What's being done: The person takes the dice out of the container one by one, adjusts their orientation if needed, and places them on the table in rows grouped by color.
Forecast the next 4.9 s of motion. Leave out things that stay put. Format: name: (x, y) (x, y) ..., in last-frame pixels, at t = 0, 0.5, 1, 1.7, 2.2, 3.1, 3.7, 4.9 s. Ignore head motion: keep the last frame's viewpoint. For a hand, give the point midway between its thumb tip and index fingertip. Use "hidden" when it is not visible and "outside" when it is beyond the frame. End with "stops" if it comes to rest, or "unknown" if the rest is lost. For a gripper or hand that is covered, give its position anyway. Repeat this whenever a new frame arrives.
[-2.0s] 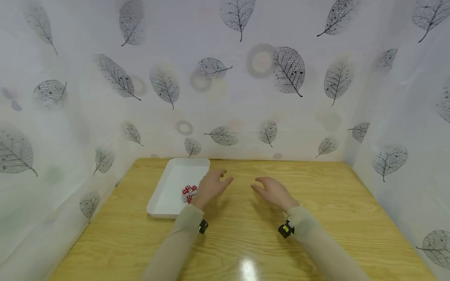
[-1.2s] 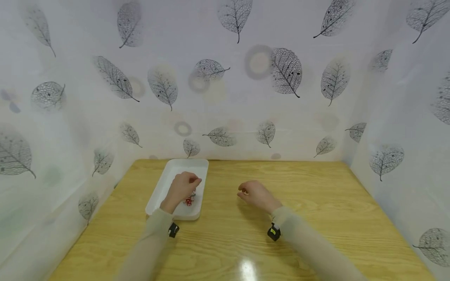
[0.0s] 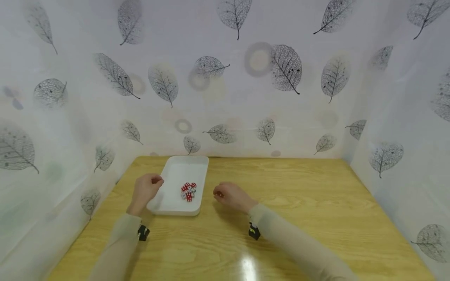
red die with white pips: (188, 196) (188, 196) (188, 196) (188, 196) (189, 195) (189, 194) (195, 186) (222, 180)
left hand: (161, 180) (154, 184) (154, 187) (153, 189) stops
right hand: (213, 197) (206, 197) (197, 196) (187, 199) (188, 202) (187, 200) (192, 188) (219, 183)

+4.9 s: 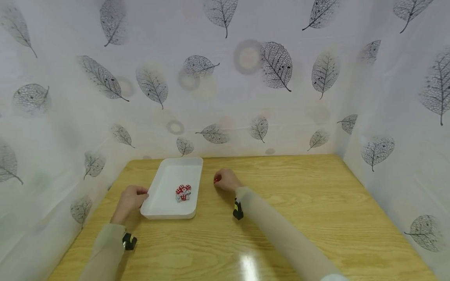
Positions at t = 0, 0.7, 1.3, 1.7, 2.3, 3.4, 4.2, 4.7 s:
right hand: (214, 184) (216, 184) (216, 183) (216, 182) (215, 179) (189, 181) (190, 188) (189, 189)

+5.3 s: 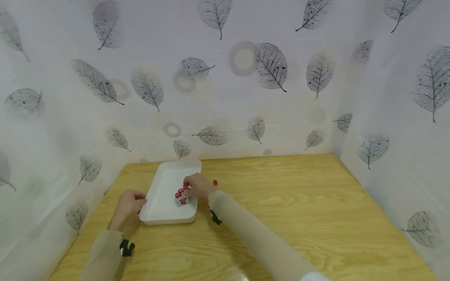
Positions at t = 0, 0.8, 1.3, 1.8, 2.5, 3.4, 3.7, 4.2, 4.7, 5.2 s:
red die with white pips: (186, 187) (189, 186) (200, 187) (212, 188) (226, 184) (231, 181) stops
right hand: (184, 190) (187, 189) (197, 191) (209, 194) (224, 188) (230, 183) (229, 183) (233, 183) (231, 191) (210, 198)

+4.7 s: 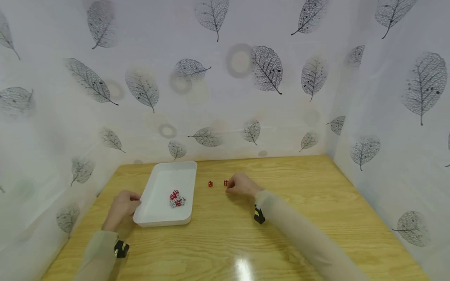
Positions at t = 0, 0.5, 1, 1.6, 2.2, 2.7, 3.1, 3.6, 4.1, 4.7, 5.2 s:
red die with white pips: (178, 203) (178, 203) (178, 203) (178, 203) (178, 203) (178, 204) (179, 201) (181, 197) (187, 196) (205, 194) (225, 192)
right hand: (227, 192) (206, 200) (190, 201) (182, 196) (177, 205) (177, 208) (177, 207) (178, 201) (185, 199) (203, 198) (222, 195)

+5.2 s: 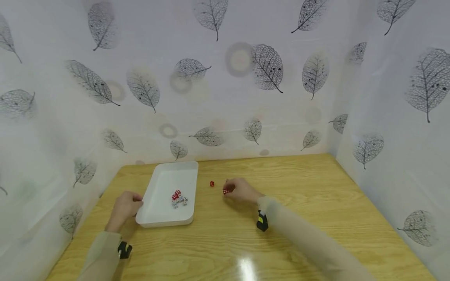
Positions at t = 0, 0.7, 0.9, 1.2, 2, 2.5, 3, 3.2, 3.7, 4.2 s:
red die with white pips: (226, 191) (244, 182) stops
right hand: (223, 195) (241, 185) (241, 183) (242, 182) (244, 182) (249, 188) (241, 194) (237, 196) (224, 201) (210, 203)

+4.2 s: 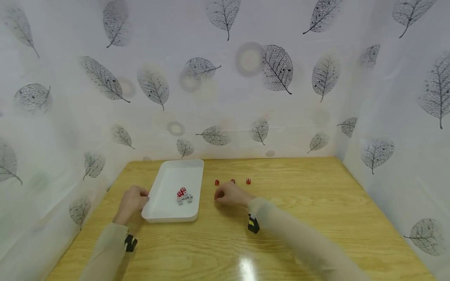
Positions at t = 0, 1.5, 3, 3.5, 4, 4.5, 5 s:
red die with white pips: (183, 190) (183, 190) (184, 191) (187, 191) (187, 189) (188, 186) (192, 188)
right hand: (215, 202) (184, 190) (183, 191) (185, 192) (182, 192) (184, 190) (189, 189)

